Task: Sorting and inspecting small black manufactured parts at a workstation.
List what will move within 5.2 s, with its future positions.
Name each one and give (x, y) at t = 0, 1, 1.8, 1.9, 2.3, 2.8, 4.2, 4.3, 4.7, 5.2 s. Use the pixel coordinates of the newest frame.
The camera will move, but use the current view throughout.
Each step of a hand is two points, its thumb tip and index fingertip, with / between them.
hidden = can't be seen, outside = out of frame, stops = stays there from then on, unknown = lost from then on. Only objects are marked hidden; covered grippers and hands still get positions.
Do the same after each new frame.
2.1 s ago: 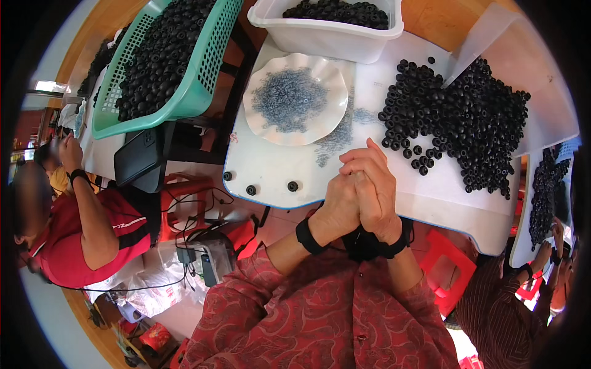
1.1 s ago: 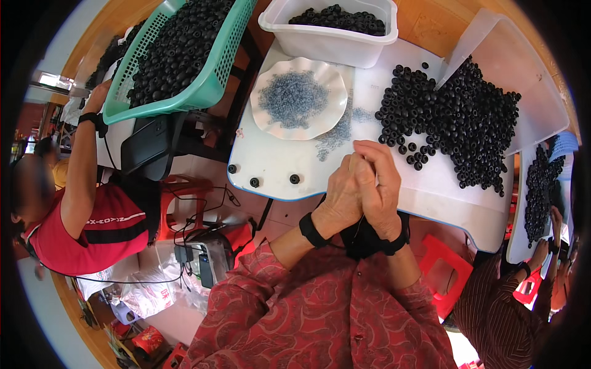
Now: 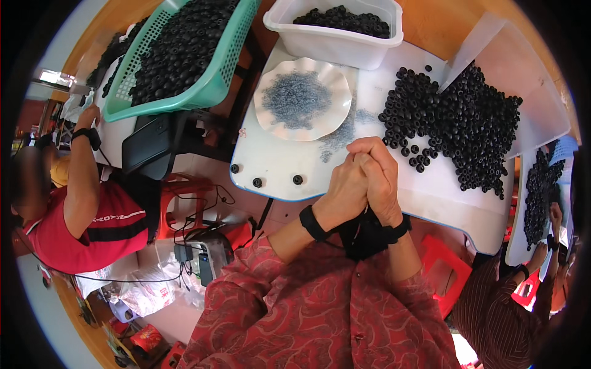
small black round plastic part: hidden hidden hidden hidden (373, 172) (378, 181) (375, 185) stops
left hand: (376, 183)/(375, 165) (372, 171)/(373, 162) (365, 164)/(372, 159) (361, 165)/(372, 158) (360, 171)/(375, 164) (367, 181)/(381, 170) (363, 185)/(375, 173) stops
right hand: (365, 159)/(354, 155) (385, 157)/(380, 145) (374, 172)/(375, 165) (373, 172)/(375, 166) (377, 177)/(381, 171) (383, 188)/(388, 181) (386, 191)/(385, 182) (387, 191)/(385, 182) (387, 191)/(385, 182) (382, 196)/(380, 182)

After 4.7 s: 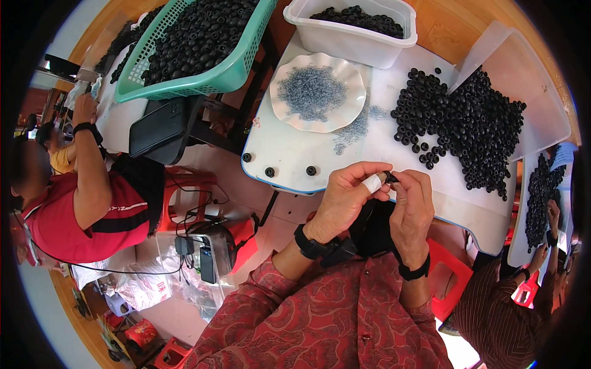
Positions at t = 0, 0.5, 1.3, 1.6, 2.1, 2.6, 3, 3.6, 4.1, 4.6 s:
small black round plastic part: (389, 177) (387, 177) (386, 179) (386, 179) (383, 179) (382, 182) (379, 181) (379, 187) (374, 163) hidden
left hand: (380, 178)/(388, 166) (378, 177)/(388, 167) (376, 177)/(386, 167) (376, 178)/(386, 168) (374, 179)/(383, 169) (371, 183)/(381, 173) (369, 180)/(378, 171) (369, 186)/(378, 179) (361, 166)/(371, 155) (362, 170)/(374, 158)
right hand: (400, 184)/(400, 174) (395, 188)/(394, 174) (394, 190)/(397, 180) (392, 190)/(394, 179) (390, 190)/(390, 181) (384, 190)/(387, 184) (382, 189)/(385, 184) (379, 196)/(382, 191) (376, 170)/(378, 166) (377, 170)/(377, 167)

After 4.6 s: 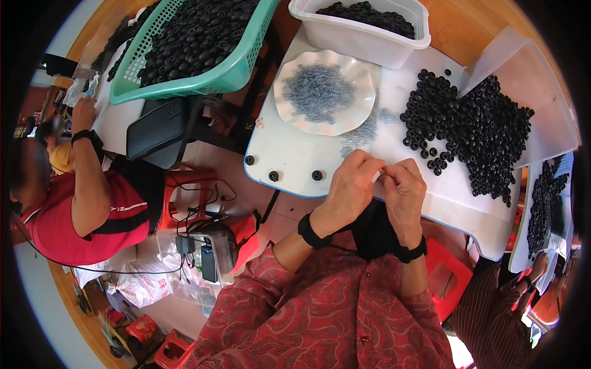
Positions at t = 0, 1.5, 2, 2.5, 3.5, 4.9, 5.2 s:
small black round plastic part: hidden hidden hidden (394, 185) (403, 196) (391, 211) (394, 213)
left hand: (369, 175)/(382, 162) (383, 193)/(389, 179) (373, 175)/(382, 163) (381, 184)/(394, 175) (393, 194)/(402, 190) (387, 218)/(395, 204) (391, 220)/(398, 205)
right hand: (385, 174)/(385, 171) (373, 179)/(358, 175) (398, 174)/(400, 159) (399, 192)/(403, 183) (411, 202)/(408, 191) (397, 215)/(402, 213) (400, 218)/(406, 215)

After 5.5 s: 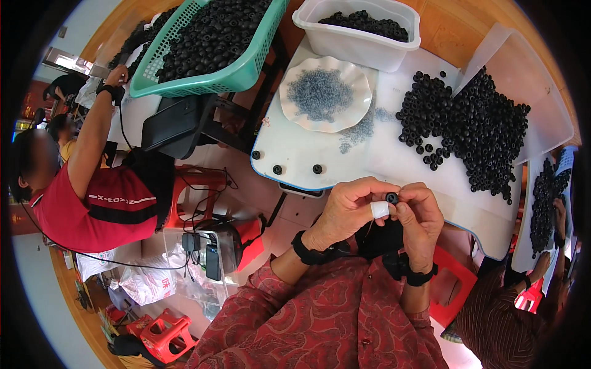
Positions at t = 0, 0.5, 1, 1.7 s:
small black round plastic part: (392, 198) (389, 195) (380, 199) (335, 176)
left hand: (389, 207)/(397, 190) (385, 205)/(393, 188) (378, 207)/(386, 191) (336, 182)/(335, 167)
right hand: (400, 204)/(402, 198) (396, 201)/(397, 195) (389, 202)/(391, 196) (374, 213)/(379, 210)

